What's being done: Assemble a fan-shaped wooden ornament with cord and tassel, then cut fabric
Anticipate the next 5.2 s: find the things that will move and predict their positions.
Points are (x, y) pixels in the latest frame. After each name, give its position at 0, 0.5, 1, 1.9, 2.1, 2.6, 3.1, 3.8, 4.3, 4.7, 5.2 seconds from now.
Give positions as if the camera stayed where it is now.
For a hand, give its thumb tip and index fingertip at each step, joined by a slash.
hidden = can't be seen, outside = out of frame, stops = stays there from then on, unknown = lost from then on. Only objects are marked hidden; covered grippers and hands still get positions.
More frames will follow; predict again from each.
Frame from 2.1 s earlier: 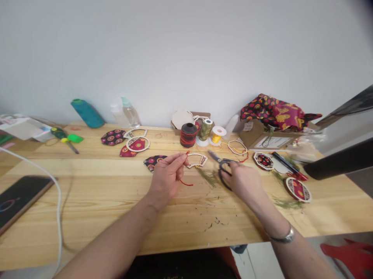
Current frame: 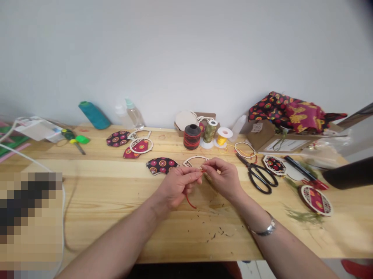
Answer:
left hand: (205, 173)/(202, 178) (198, 166)/(196, 169) (200, 167)/(199, 166) (196, 166)/(195, 166) (198, 167)/(195, 169) (198, 167)/(197, 168) (195, 168)/(198, 169) (198, 172)/(203, 172) (200, 174)/(204, 174) (197, 174)/(204, 173) (195, 173)/(202, 173)
right hand: (203, 165)/(202, 169) (202, 167)/(201, 170) (204, 167)/(201, 170) (206, 170)/(197, 172) (203, 175)/(194, 178) (200, 171)/(198, 174) (203, 168)/(203, 174) (200, 171)/(201, 175) (198, 173)/(201, 170) (199, 171)/(198, 172) (201, 170)/(197, 173)

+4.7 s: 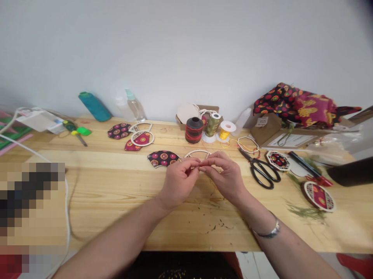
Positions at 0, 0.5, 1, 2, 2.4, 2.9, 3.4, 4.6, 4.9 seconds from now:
left hand: (198, 167)/(206, 167) (197, 166)/(204, 167) (204, 164)/(203, 165) (201, 160)/(199, 161) (201, 161)/(199, 162) (201, 160)/(198, 162) (199, 159)/(198, 162) (199, 163)/(200, 165) (198, 165)/(202, 165)

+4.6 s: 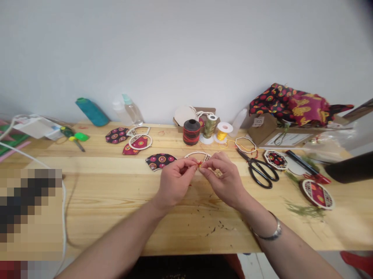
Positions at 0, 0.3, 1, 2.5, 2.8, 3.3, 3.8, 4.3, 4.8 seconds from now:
green tassel with red cord: (200, 165) (200, 166) (201, 167) (195, 169) (194, 166) (193, 162) (193, 164) stops
left hand: (196, 165)/(198, 167) (196, 167)/(199, 167) (197, 169)/(203, 169) (201, 166)/(200, 166) (197, 161)/(192, 164) (195, 158)/(192, 162) (194, 157)/(193, 160) (197, 161)/(195, 162) (196, 160)/(195, 162)
right hand: (202, 167)/(203, 173) (202, 167)/(202, 173) (201, 167)/(199, 167) (200, 172)/(196, 177) (197, 179)/(193, 188) (198, 180)/(193, 188) (194, 177)/(197, 182) (189, 174)/(193, 181) (187, 188)/(197, 196)

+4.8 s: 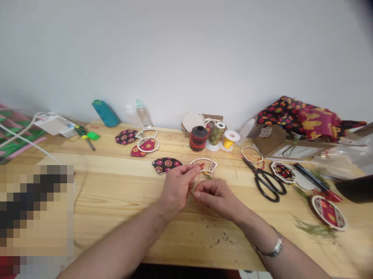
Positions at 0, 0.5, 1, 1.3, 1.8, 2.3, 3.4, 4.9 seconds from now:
green tassel with red cord: (202, 172) (202, 172) (205, 171) (207, 174) (210, 175) (208, 171) (206, 171) (209, 173)
left hand: (203, 167)/(202, 169) (202, 166)/(201, 167) (205, 169)/(205, 169) (208, 174)/(210, 173) (207, 176)/(214, 175) (203, 177)/(208, 175) (204, 169)/(203, 173) (209, 174)/(206, 175)
right hand: (193, 194)/(202, 204) (201, 196)/(207, 206) (207, 172)/(206, 163) (209, 170)/(211, 173) (208, 168)/(209, 173) (209, 167)/(206, 172) (207, 170)/(207, 173) (209, 169)/(210, 175)

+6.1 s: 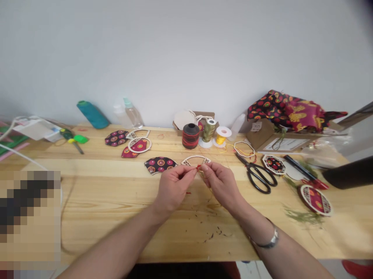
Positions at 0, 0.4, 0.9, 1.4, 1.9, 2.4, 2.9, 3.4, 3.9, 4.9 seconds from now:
left hand: (197, 169)/(200, 171) (193, 167)/(195, 172) (192, 168)/(194, 174) (194, 165)/(195, 170) (196, 165)/(193, 170) (196, 166)/(191, 173) (196, 168)/(191, 172) (196, 164)/(194, 169) (204, 175)/(203, 178) (195, 167)/(198, 171)
right hand: (200, 165)/(200, 175) (199, 179)/(192, 179) (198, 182)/(191, 180) (199, 179)/(195, 183) (197, 179)/(194, 181) (191, 193)/(187, 201) (188, 199)/(187, 208) (197, 211)/(199, 219) (202, 168)/(204, 174) (196, 175)/(191, 167)

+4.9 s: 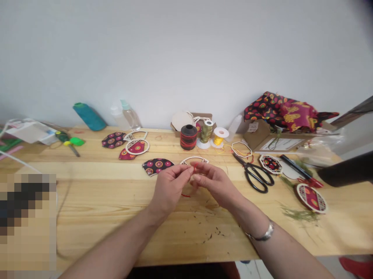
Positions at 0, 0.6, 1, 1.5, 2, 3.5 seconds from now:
black scissors: (254, 172) (254, 172) (254, 172) (254, 172) (252, 174) (212, 182)
right hand: (194, 176)/(189, 168) (199, 172)/(190, 172) (199, 176)/(194, 182) (206, 181)/(197, 173) (264, 182)/(259, 179) (209, 188)/(214, 189)

